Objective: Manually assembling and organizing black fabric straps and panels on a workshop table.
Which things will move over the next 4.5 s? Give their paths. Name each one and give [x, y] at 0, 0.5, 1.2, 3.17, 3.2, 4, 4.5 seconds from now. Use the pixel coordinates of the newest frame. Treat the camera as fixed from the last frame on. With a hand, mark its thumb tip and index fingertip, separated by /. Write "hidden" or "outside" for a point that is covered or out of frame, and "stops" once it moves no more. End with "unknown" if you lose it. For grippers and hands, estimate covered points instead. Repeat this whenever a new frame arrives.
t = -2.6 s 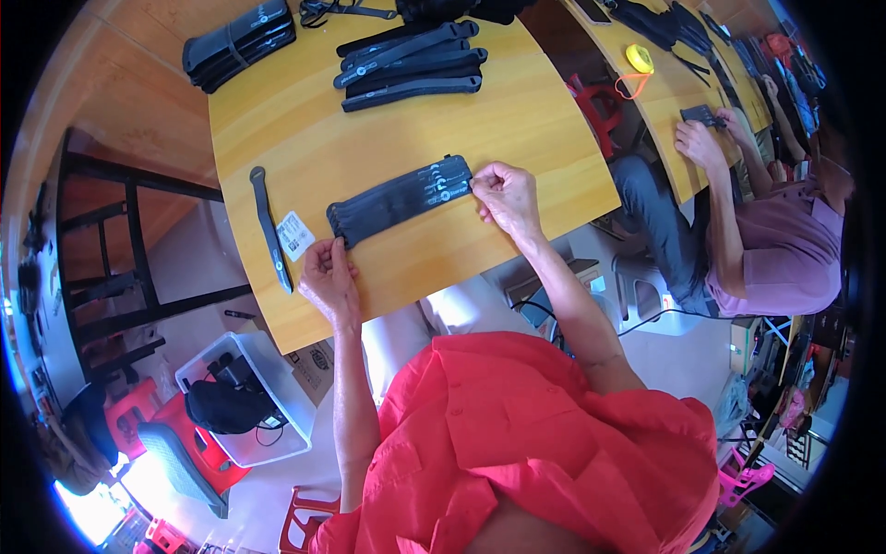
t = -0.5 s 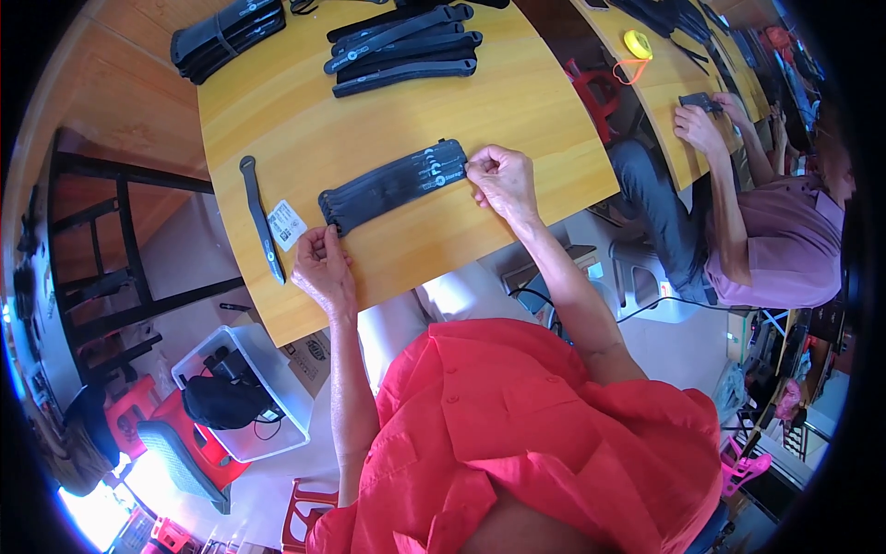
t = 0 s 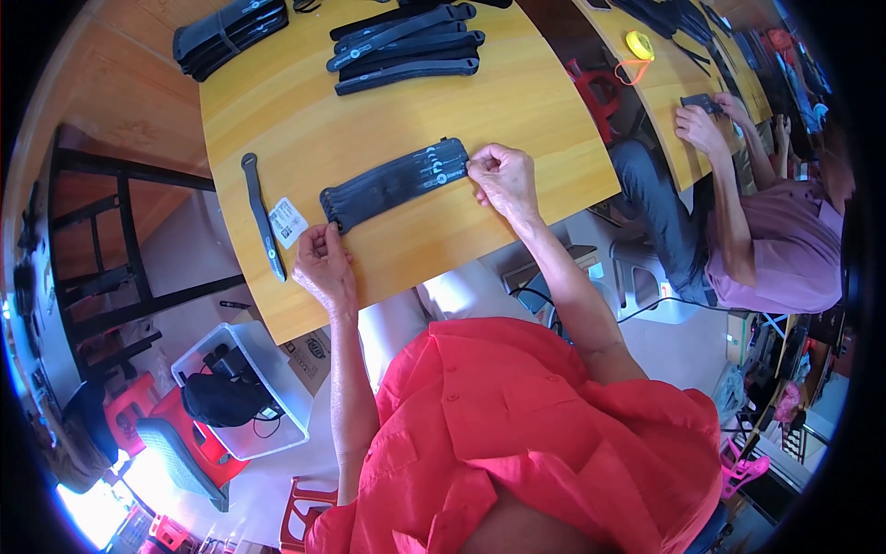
left hand: [332, 223]/[332, 229] [331, 223]/[334, 230] [330, 223]/[332, 230] [340, 221]/[319, 210] [351, 219]/[321, 203] [387, 232]/[337, 195] [286, 246]/[253, 244]
right hand: [470, 167]/[471, 169] [471, 163]/[472, 166] [470, 164]/[471, 167] [490, 165]/[487, 156] [475, 174]/[474, 159] [429, 194]/[439, 145] [518, 150]/[517, 134]

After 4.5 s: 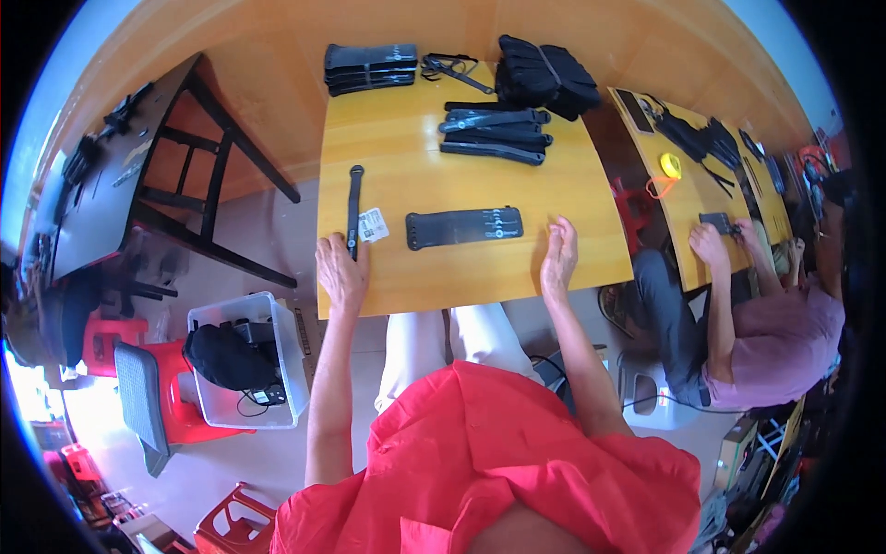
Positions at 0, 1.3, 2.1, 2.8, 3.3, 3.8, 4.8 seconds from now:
black strap with white logo: [353, 213] [360, 298] [371, 293] stops
left hand: [361, 245]/[335, 232] [383, 322]/[384, 321] [393, 316]/[402, 306] [402, 317]/[398, 309] [408, 316]/[403, 313] [409, 314]/[402, 311] [414, 318]/[409, 310]
right hand: [559, 228]/[561, 219] [401, 352]/[394, 338] [425, 330]/[418, 316] [431, 326]/[425, 317] [436, 323]/[431, 317] [437, 324]/[429, 313] [436, 318]/[435, 318]

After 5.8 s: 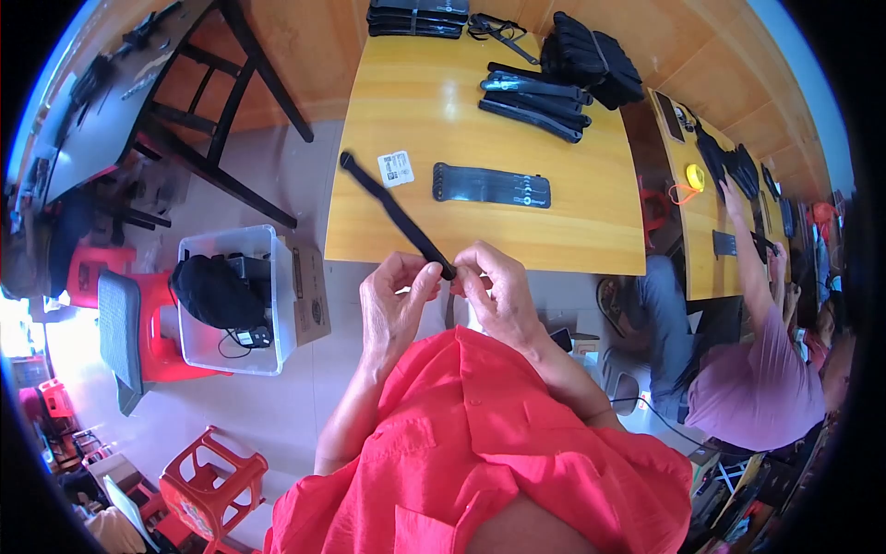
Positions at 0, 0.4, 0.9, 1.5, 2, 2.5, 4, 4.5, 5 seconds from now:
black strap with white logo: [396, 213] [383, 236] [407, 255] [370, 236] [405, 259] [409, 245] [322, 198] [360, 198] [367, 188]
black strap with white logo: [396, 213] [383, 236] [408, 255] [370, 236] [406, 259] [411, 247] [637, 281] [580, 279] [598, 286]
left hand: [434, 267]/[427, 271] [446, 288]/[408, 307] [423, 292]/[403, 311] [405, 292]/[390, 314] [415, 285]/[409, 311] [419, 274]/[424, 305] [260, 243]/[266, 283] [361, 239]/[381, 259] [397, 242]/[392, 246]
right hand: [461, 272]/[459, 269] [446, 285]/[441, 287] [428, 293]/[425, 298] [417, 285]/[415, 292] [428, 280]/[422, 291] [436, 269]/[428, 282] [685, 255]/[677, 263] [639, 278]/[633, 273] [600, 294]/[594, 279]

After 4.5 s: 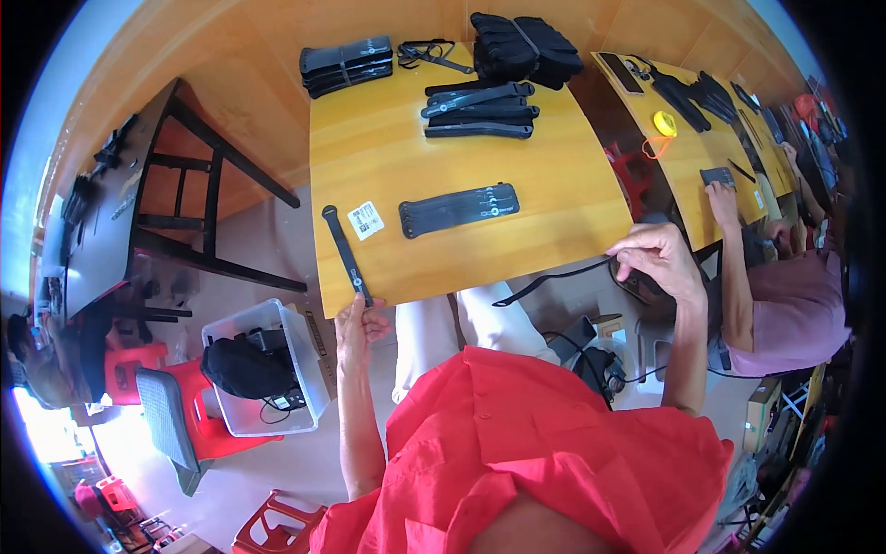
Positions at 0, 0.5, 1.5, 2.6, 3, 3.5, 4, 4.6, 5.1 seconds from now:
black strap with white logo: [561, 274] [578, 277] [467, 267] [463, 228] stops
left hand: [355, 291]/[379, 304] [381, 288]/[380, 292] [409, 281]/[410, 282] [407, 238]/[406, 239] stops
right hand: [620, 255]/[612, 252] [583, 284]/[570, 272] [530, 254]/[526, 244] [518, 213]/[520, 215] stops

